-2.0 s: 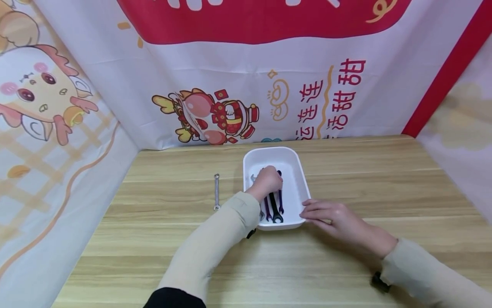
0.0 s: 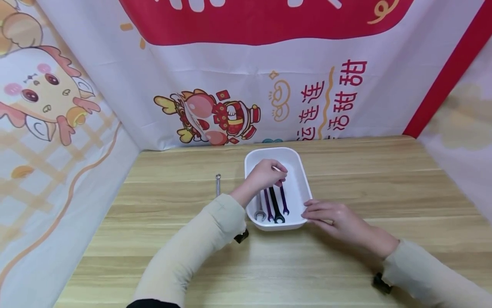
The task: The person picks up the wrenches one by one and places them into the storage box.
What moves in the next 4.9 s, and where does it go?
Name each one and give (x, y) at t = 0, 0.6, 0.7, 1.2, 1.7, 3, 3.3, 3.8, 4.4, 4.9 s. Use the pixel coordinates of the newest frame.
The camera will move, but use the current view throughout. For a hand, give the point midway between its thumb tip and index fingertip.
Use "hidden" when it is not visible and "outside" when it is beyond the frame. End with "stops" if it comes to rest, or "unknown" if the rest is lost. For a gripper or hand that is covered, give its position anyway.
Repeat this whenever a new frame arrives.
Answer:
left hand: (283, 174) (266, 167) (264, 167) (250, 163) (231, 165) (214, 179) (216, 183) stops

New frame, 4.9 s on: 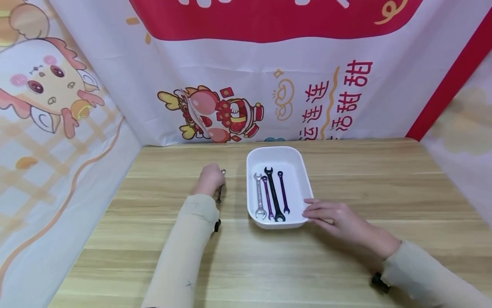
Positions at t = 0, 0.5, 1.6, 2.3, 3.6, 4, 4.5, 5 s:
small silver wrench: (221, 187) (220, 186) (217, 185) (214, 183) (235, 174) (252, 171) (265, 174) (280, 180)
left hand: (219, 181) (218, 180) (219, 178) (214, 175) (231, 163) (247, 162) (260, 164) (274, 170)

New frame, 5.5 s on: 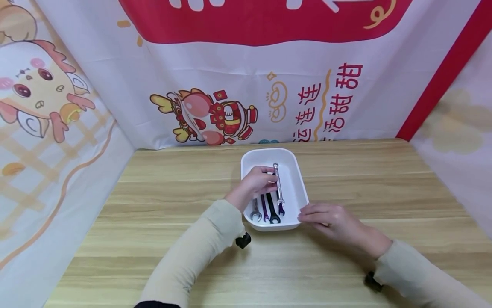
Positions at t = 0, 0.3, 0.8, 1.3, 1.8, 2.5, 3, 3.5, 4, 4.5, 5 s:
small silver wrench: (278, 184) (284, 184) (288, 188) (286, 191) (287, 191) (288, 195) stops
left hand: (274, 174) (279, 175) (282, 180) (281, 182) (280, 186) (281, 188) (282, 190) (282, 192) (287, 189) (288, 184) (282, 181)

